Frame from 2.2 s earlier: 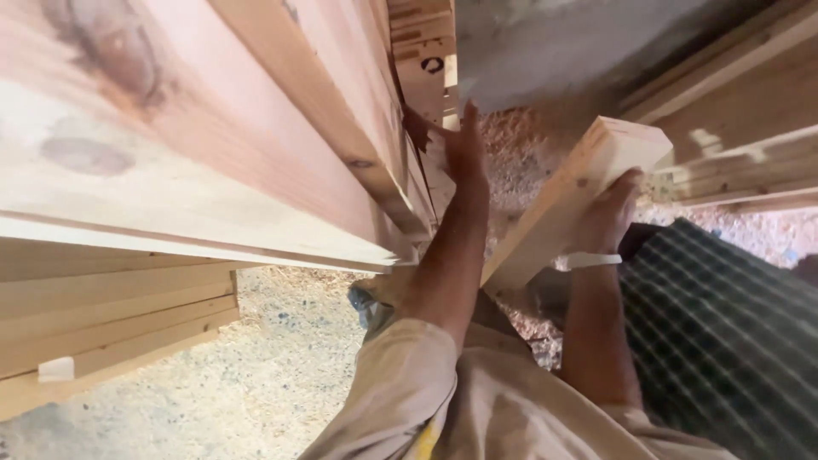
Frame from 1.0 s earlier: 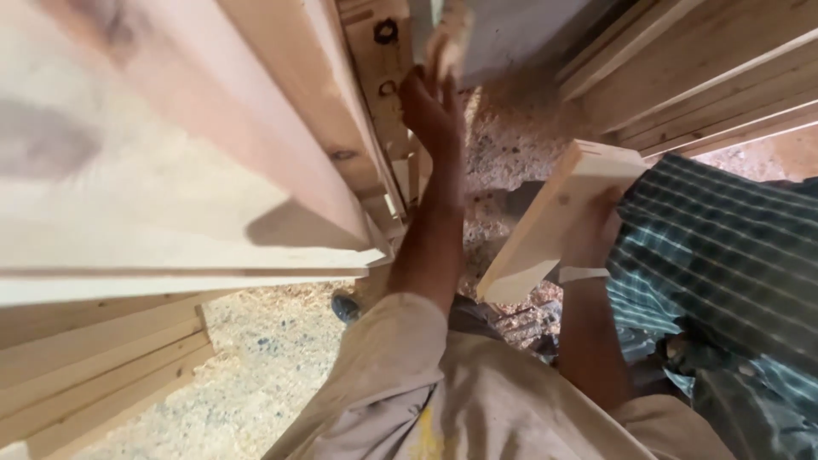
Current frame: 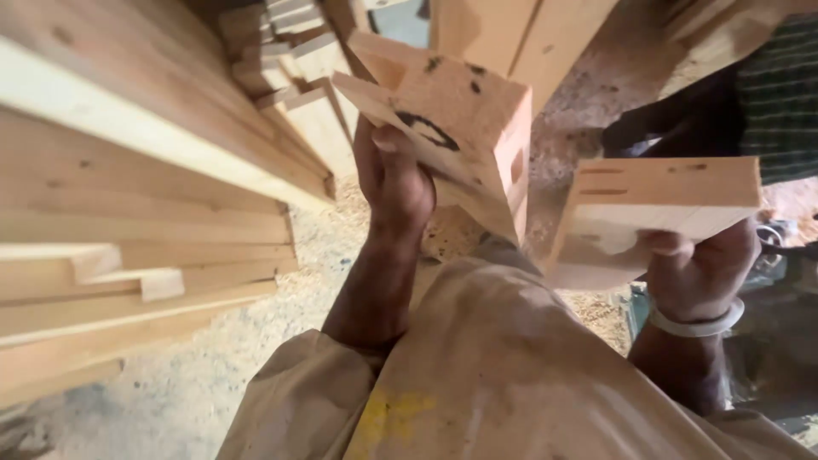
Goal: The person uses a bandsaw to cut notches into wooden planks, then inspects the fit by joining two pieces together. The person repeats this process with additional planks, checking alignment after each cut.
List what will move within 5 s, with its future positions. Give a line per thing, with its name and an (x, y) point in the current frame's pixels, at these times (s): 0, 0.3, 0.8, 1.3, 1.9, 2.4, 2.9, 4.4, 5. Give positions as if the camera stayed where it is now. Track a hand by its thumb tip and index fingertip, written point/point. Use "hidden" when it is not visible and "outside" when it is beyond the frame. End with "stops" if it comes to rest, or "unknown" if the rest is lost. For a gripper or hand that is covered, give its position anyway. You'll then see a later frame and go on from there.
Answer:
short pale plank with two thin slits in one end: (652, 215) (605, 250) (580, 246) (576, 245) (566, 264) (557, 271) (557, 272) (551, 281) (556, 285)
thick board with wide notch and black marks: (450, 134) (416, 194) (387, 244) (378, 252) (401, 268) (398, 259) (401, 256) (410, 253) (413, 259)
left hand: (379, 143)/(397, 79) (350, 238)/(369, 155) (298, 292)/(345, 229) (305, 257)/(332, 242) (395, 300)/(349, 226) (335, 263)/(357, 225) (315, 265)/(368, 213) (334, 270)/(355, 226) (346, 269)/(362, 227)
right hand: (659, 250)/(676, 193) (613, 280)/(642, 204) (607, 279)/(600, 206) (605, 285)/(591, 219) (573, 263)/(600, 249) (571, 274)/(600, 245) (573, 266)/(602, 248) (570, 296)/(604, 261) (578, 290)/(607, 259)

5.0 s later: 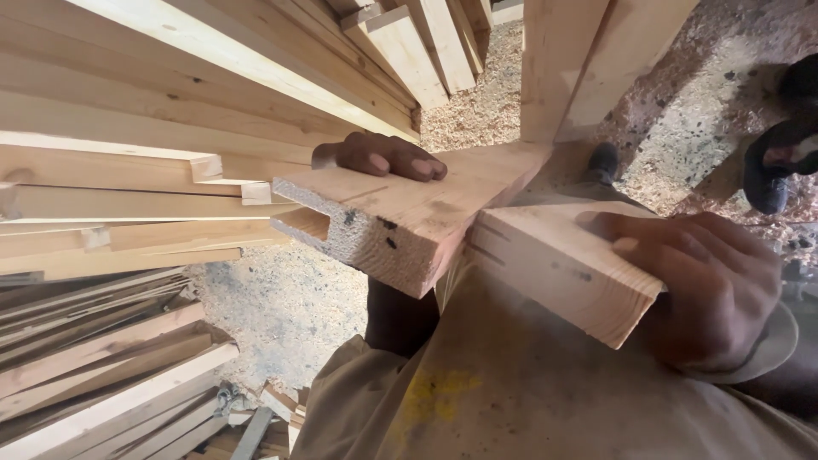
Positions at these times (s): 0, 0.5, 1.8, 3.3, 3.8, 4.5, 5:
short pale plank with two thin slits in one end: (565, 258) (568, 263) (587, 232) (560, 138) (326, 317) (272, 440) outside
thick board with wide notch and black marks: (406, 202) (408, 207) (420, 189) (496, 185) hidden hidden hidden
left hand: (333, 202)/(353, 162) (330, 204)/(350, 159) (392, 202)/(396, 148) (467, 139)/(468, 126) (323, 265)/(329, 252) (305, 414)/(310, 398) outside/(326, 450)
right hand: (593, 269)/(637, 239) (592, 273)/(638, 246) (610, 236)/(656, 209) (584, 146)/(581, 99) (328, 325)/(319, 301) (263, 435)/(248, 441) outside

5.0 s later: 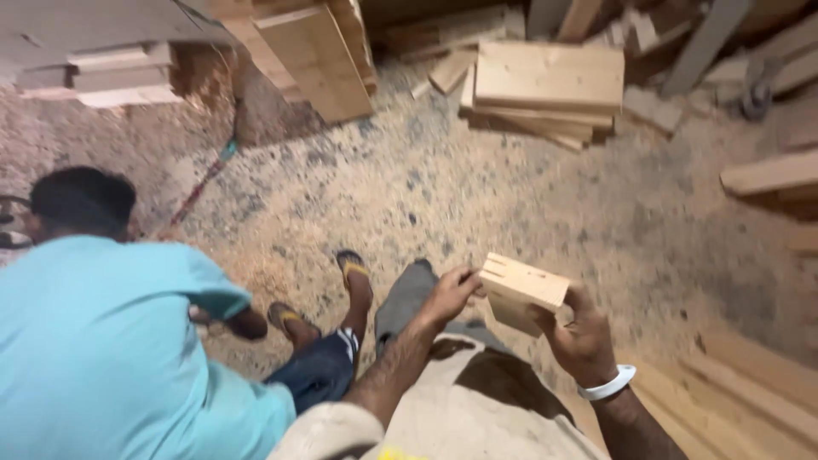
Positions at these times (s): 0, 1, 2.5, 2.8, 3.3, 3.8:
short pale plank with two thin slits in one end: (521, 291) (268, 26) (57, 69) (41, 54) outside outside
left hand: (479, 277)/(485, 276) (266, 31)/(280, 31) (31, 66)/(36, 56) (12, 48)/(20, 44) outside outside
right hand: (532, 306)/(548, 281) (277, 38)/(244, 24) outside outside outside outside

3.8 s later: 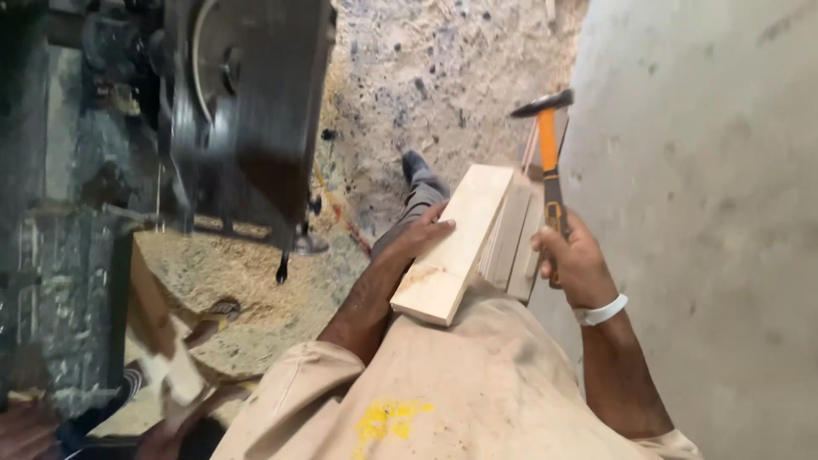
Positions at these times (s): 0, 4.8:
short pale plank with two thin slits in one end: (456, 243) (385, 236)
left hand: (452, 224)/(453, 207) (367, 230)/(367, 220)
right hand: (545, 229)/(542, 211) (157, 105)/(158, 95)

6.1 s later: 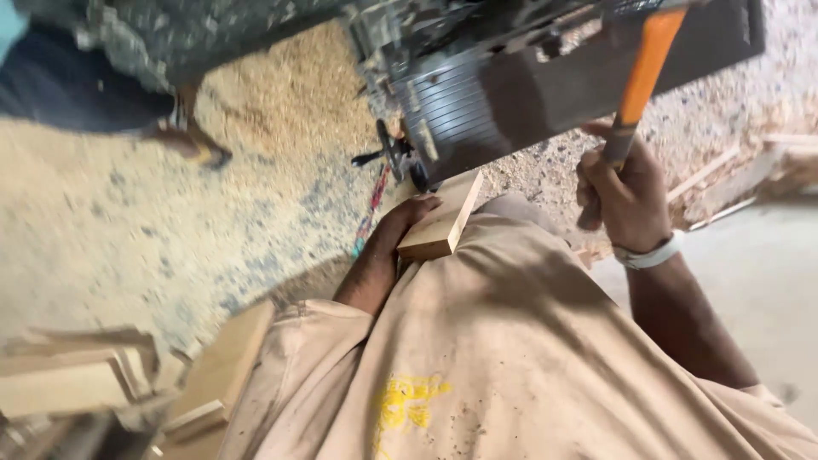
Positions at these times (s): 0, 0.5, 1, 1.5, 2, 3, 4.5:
short pale plank with two thin slits in one end: (445, 215) (433, 247) (395, 233) (334, 236) (335, 239) (364, 263) (542, 252)
hammer with orange and black handle: (633, 109) (624, 277) (536, 380) (393, 374) outside hidden hidden
left hand: (446, 196)/(443, 194) (445, 230)/(449, 224) (410, 227)/(417, 219) (355, 234)/(365, 225) (352, 243)/(362, 243) (377, 269)/(391, 268) (434, 306)/(449, 247)
right hand: (590, 160)/(590, 134) (599, 285)/(591, 280) (512, 373)/(508, 365) (379, 369)/(378, 358) (369, 458)/(376, 445) outside (601, 264)/(555, 229)

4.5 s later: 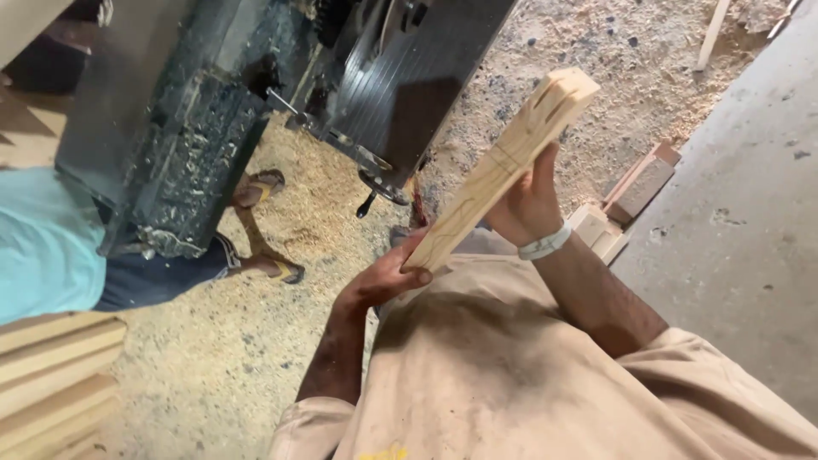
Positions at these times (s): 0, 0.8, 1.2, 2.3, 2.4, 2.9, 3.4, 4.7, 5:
short pale plank with two thin slits in one end: (501, 172) (353, 165) (334, 145) (344, 127) (344, 126) (349, 118) (335, 140) (297, 106) (306, 79)
left hand: (431, 278)/(438, 224) (326, 236)/(325, 204) (290, 202)/(310, 189) (298, 176)/(309, 182) (300, 173)/(310, 179) (304, 164)/(312, 175) (292, 196)/(305, 190) (187, 41)/(221, 43) outside
right hand: (558, 143)/(493, 146) (348, 138)/(366, 143) (329, 113)/(350, 121) (340, 99)/(354, 101) (341, 97)/(355, 99) (347, 88)/(359, 93) (332, 112)/(348, 114) (358, 124)/(316, 136) (359, 117)/(324, 142)

